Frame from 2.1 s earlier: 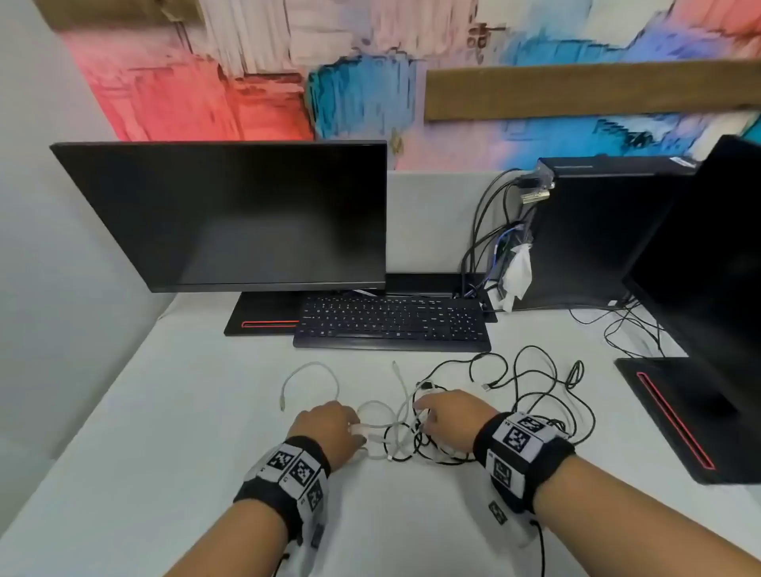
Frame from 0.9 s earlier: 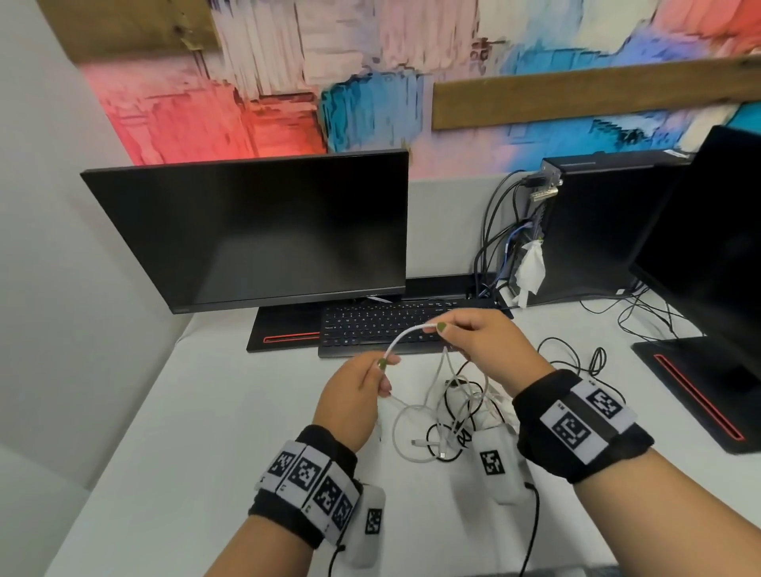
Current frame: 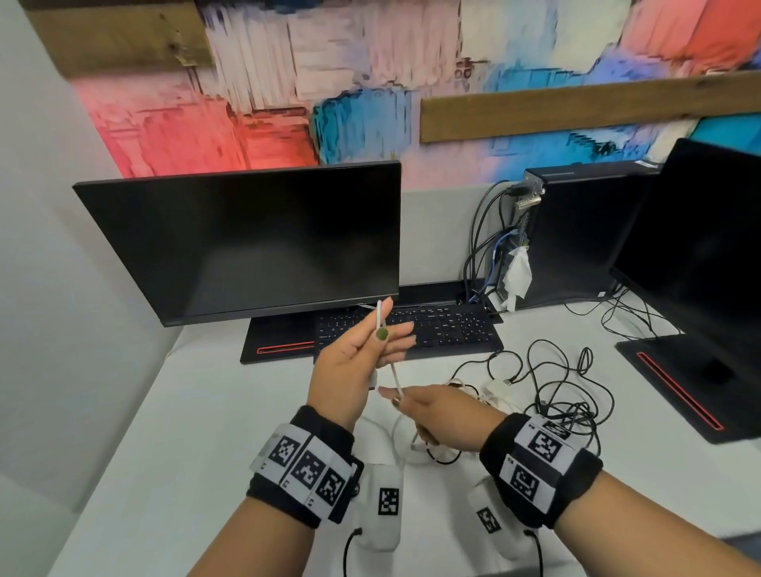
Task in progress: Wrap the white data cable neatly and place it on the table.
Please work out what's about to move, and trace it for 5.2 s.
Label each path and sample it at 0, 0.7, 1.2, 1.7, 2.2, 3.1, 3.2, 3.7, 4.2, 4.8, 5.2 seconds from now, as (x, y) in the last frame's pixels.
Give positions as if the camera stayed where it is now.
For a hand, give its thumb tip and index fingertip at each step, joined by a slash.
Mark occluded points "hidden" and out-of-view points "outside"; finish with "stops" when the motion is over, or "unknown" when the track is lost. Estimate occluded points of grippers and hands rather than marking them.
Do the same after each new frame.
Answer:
white data cable: (395, 376) (393, 361) (397, 353) (379, 341) (387, 332) (382, 316) (382, 315) (394, 339) (404, 333) (378, 322) (376, 329)
left hand: (381, 328)/(390, 295) (385, 344)/(408, 337) (400, 352)/(416, 355) (378, 302)/(399, 310) (392, 332)/(410, 339) (394, 313)/(407, 318) (394, 312)/(403, 320) (408, 336)/(405, 354) (412, 336)/(425, 345) (388, 320)/(403, 321) (397, 330)/(403, 337)
right hand: (391, 393)/(376, 394) (374, 383)/(394, 391) (413, 314)/(393, 303) (380, 385)/(365, 386) (395, 372)/(394, 372) (381, 389)/(391, 401) (375, 393)/(388, 403) (413, 361)/(410, 363) (431, 323)/(407, 309) (388, 407)/(384, 404) (393, 375)/(395, 378)

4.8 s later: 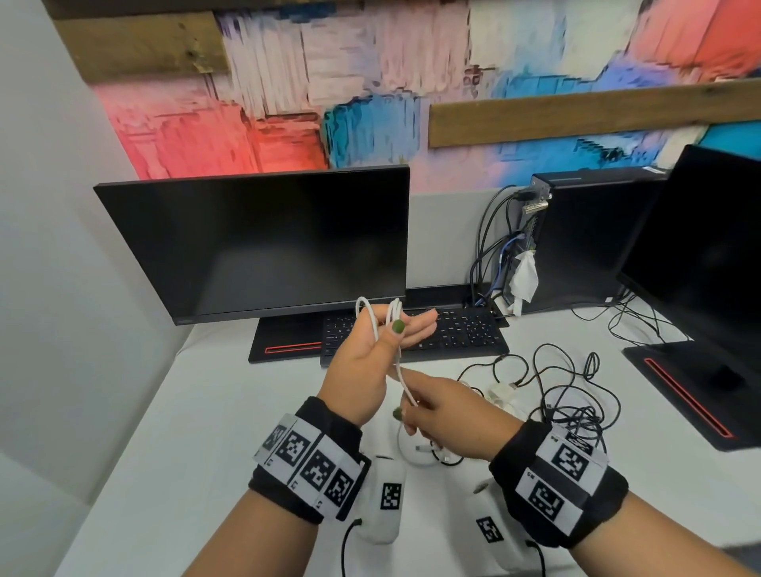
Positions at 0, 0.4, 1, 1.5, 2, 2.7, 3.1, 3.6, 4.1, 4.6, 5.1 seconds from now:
white data cable: (386, 321) (384, 328) (415, 332) (392, 315) (384, 327) (424, 346) (463, 326) (483, 325) (478, 330) (466, 342) (462, 351)
left hand: (396, 319)/(411, 321) (404, 329)/(411, 336) (421, 337)/(435, 351) (389, 310)/(407, 319) (393, 324)/(403, 334) (417, 333)/(439, 354) (446, 291)/(467, 334) (469, 290)/(486, 311) (433, 315)/(468, 318) (439, 347)/(456, 327) (429, 353)/(441, 341)
right hand: (394, 405)/(391, 401) (400, 373)/(402, 376) (441, 311)/(421, 299) (411, 365)/(393, 361) (405, 382)/(403, 380) (435, 356)/(426, 302) (474, 319)/(450, 312) (492, 318)/(480, 331) (498, 319)/(493, 341) (484, 330)/(479, 349) (481, 337)/(475, 357)

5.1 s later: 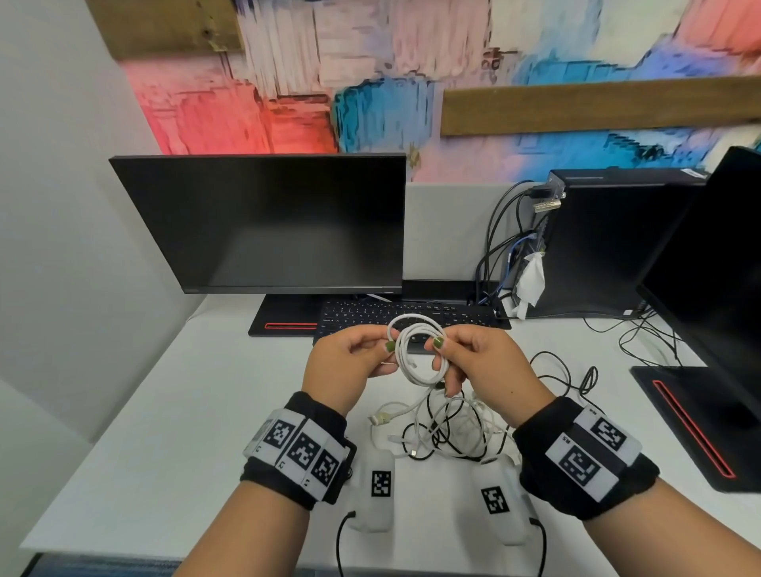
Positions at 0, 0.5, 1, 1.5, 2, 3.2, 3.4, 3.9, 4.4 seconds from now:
white data cable: (419, 350) (420, 343) (419, 331) (428, 329) (433, 322) (414, 326) (413, 323) (413, 335) (410, 347)
left hand: (386, 347)/(398, 337) (420, 360)/(407, 328) (419, 362)/(417, 339) (409, 339)/(416, 323) (399, 325)/(402, 312) (405, 357)/(405, 326) (401, 354)/(401, 324) (410, 365)/(404, 328) (404, 371)/(408, 335)
right hand: (438, 337)/(431, 357) (437, 332)/(436, 356) (437, 323)/(433, 347) (446, 314)/(441, 337) (452, 303)/(439, 313) (431, 318)/(416, 303) (421, 341)/(415, 323) (432, 339)/(430, 360) (472, 292)/(440, 319)

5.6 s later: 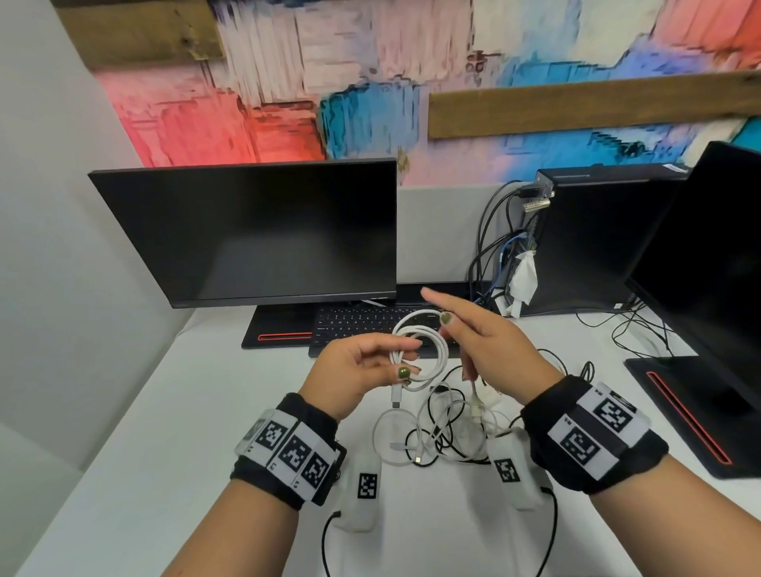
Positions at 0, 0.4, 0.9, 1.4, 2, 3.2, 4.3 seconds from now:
left hand: (406, 374)/(415, 343) (406, 367)/(418, 344) (380, 349)/(385, 348) (402, 355)/(411, 308) (399, 343)/(417, 313) (400, 351)/(416, 323) (407, 352)/(422, 323)
right hand: (447, 316)/(420, 296) (446, 315)/(441, 337) (440, 324)/(434, 343) (433, 340)/(427, 359) (445, 333)/(422, 326) (428, 349)/(420, 352) (429, 356)/(425, 328)

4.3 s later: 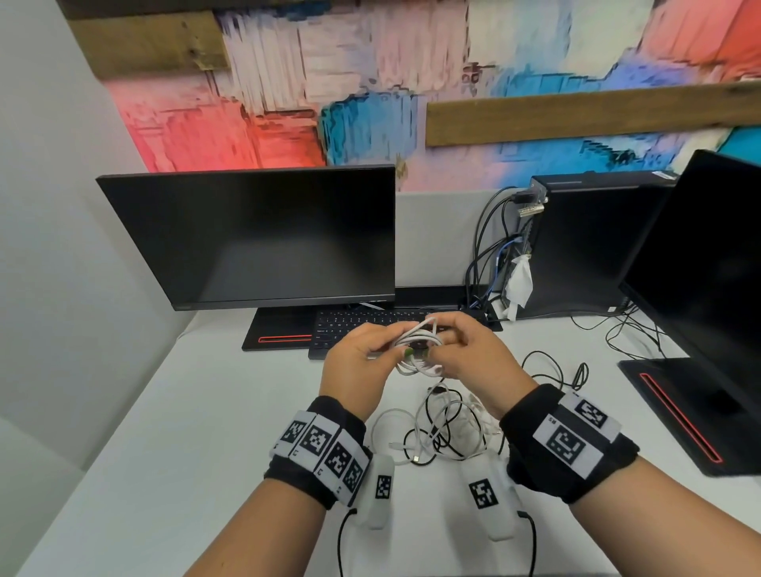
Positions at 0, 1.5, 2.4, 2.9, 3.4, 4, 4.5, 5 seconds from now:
white data cable: (417, 350) (392, 338) (415, 336) (413, 341) (419, 351) (424, 338) (410, 358) (398, 350)
left hand: (405, 350)/(420, 321) (377, 333)/(384, 304) (395, 330)/(400, 298) (387, 323)/(396, 305) (389, 338)/(400, 321) (393, 332)/(392, 316) (387, 342)/(388, 327) (389, 346)/(377, 353)
right hand: (427, 353)/(422, 327) (424, 372)/(408, 343) (416, 351)/(405, 346) (410, 353)/(403, 348) (421, 362)/(417, 364) (418, 348)/(417, 344) (429, 349)/(412, 355) (412, 350)/(400, 355)

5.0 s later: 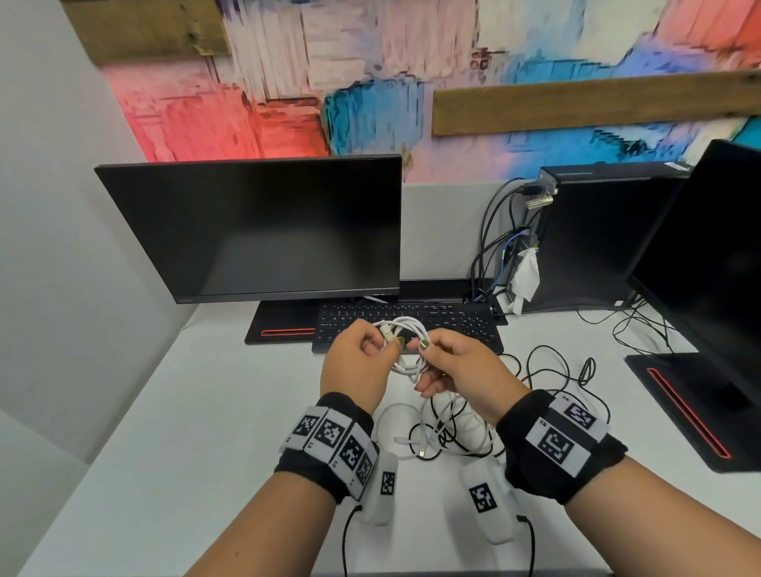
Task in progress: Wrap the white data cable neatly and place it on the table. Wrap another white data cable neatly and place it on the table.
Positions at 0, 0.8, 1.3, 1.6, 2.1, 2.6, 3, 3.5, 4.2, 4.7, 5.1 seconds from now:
white data cable: (405, 345) (410, 339) (417, 344) (411, 345) (405, 351) (404, 351) (400, 358) (378, 414) (332, 463) (344, 456) hidden
white data cable: (447, 426) (447, 426) (447, 426) (447, 426) (447, 426) (447, 426) (447, 426) (447, 426) (424, 420) (417, 413) (449, 372)
left hand: (396, 341)/(384, 349) (378, 327)/(366, 329) (395, 330)/(390, 313) (400, 334)/(394, 320) (392, 356)/(391, 348) (393, 351)/(396, 332) (384, 356)/(393, 348) (358, 403)/(365, 408) (317, 454)/(316, 465) (363, 393)/(377, 400) (429, 359)/(437, 367)
right hand: (420, 346)/(408, 351) (428, 339)/(417, 354) (433, 344)/(421, 355) (428, 346)/(419, 357) (421, 349)/(412, 357) (419, 344)/(408, 353) (420, 351)/(411, 355) (413, 410)/(402, 399) (424, 446)/(413, 438) (428, 403)/(419, 393) (462, 369)/(446, 360)

